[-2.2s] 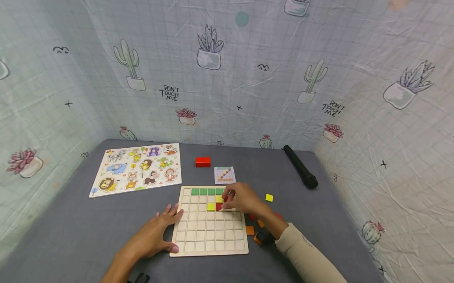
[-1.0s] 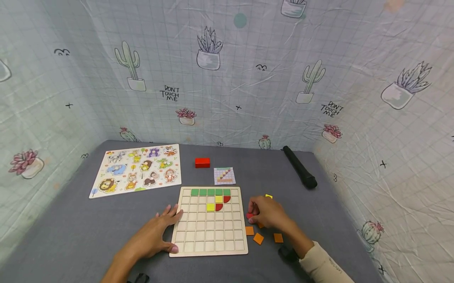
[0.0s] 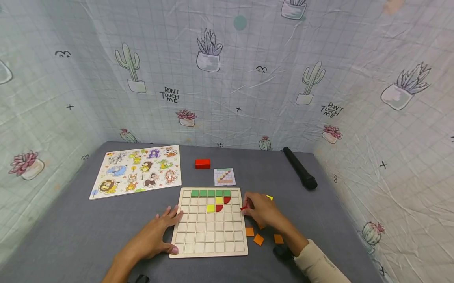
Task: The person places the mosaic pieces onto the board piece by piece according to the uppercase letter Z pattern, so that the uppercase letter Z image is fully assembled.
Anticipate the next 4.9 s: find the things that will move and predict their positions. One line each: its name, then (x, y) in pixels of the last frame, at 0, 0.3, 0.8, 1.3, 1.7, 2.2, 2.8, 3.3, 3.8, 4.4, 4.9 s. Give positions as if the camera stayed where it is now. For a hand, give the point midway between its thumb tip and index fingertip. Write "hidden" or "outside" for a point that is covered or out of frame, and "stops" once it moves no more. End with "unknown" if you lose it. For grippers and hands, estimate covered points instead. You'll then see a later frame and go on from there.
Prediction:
red quarter-circle mosaic piece: (244, 208) (233, 210) (213, 214) (210, 218) stops
yellow square mosaic piece: (262, 209) (262, 209) (262, 209) (262, 209) (262, 209) (262, 209) (262, 209) (263, 209) (258, 210) (233, 208) (212, 212)
right hand: (241, 211) (230, 213) (211, 215) (207, 217) (208, 217) (209, 217) (233, 211) (260, 210) (258, 211) (232, 207) (212, 212)

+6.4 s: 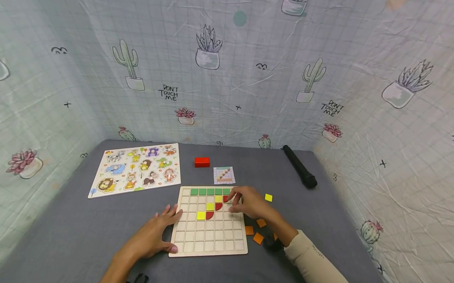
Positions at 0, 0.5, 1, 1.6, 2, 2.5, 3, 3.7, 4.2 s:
red quarter-circle mosaic piece: (277, 217) (277, 217) (277, 217) (274, 215) (278, 211) (266, 204) (231, 204) (204, 223) (200, 225)
right hand: (227, 207) (257, 199) (267, 199) (272, 212) (273, 217) (260, 210) (226, 210) (201, 221) (200, 227)

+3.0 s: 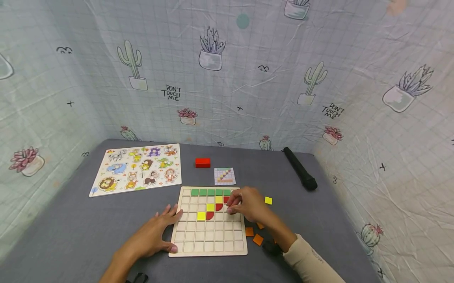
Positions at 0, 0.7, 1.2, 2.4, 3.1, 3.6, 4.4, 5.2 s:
red quarter-circle mosaic piece: (232, 204) (205, 223) (200, 225) stops
yellow square mosaic piece: (268, 200) (268, 200) (268, 200) (268, 200) (268, 200) (266, 200) (228, 209) (195, 221)
right hand: (226, 211) (201, 222) (200, 228) (214, 217) (258, 198) (265, 202) (227, 209) (195, 221)

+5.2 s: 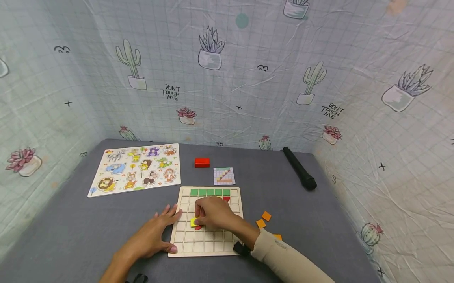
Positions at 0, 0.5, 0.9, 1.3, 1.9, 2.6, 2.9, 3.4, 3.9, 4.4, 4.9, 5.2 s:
orange square mosaic piece: (249, 232) (249, 232) (249, 232) (249, 232) (249, 232) (231, 229) (213, 233) (197, 233) (190, 236) stops
right hand: (195, 222) (191, 227) (205, 220) (233, 219) (247, 234) (228, 227) (210, 231) (195, 233) (190, 236) (193, 238) (230, 226) (251, 218)

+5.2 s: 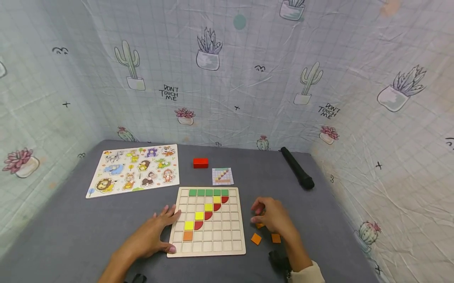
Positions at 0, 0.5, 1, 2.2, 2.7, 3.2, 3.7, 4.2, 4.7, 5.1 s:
orange square mosaic piece: (260, 225) (255, 224) (252, 225) (197, 235) stops
orange square mosaic piece: (256, 239) (256, 239) (256, 239) (256, 239) (256, 239) (256, 238) (256, 238) (251, 238) (248, 232) (230, 229)
right hand: (249, 217) (253, 225) (248, 226) (197, 235) (204, 233) (238, 232) (255, 242) (250, 240) (245, 232) (229, 229)

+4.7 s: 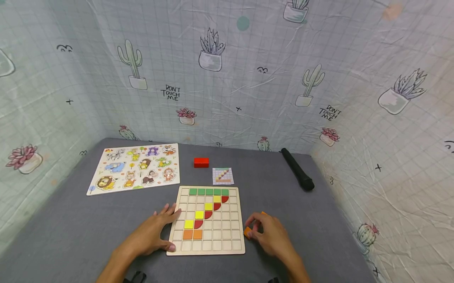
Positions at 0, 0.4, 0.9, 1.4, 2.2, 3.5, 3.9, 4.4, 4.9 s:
orange square mosaic piece: (248, 232) (230, 228) (212, 232) (207, 234) stops
orange square mosaic piece: (264, 213) (264, 213) (264, 213) (264, 213) hidden (248, 216) (226, 231) (217, 235) (217, 234)
right hand: (244, 232) (229, 229) (211, 233) (206, 234) (235, 219) (245, 216) (225, 231) (215, 234) (228, 230)

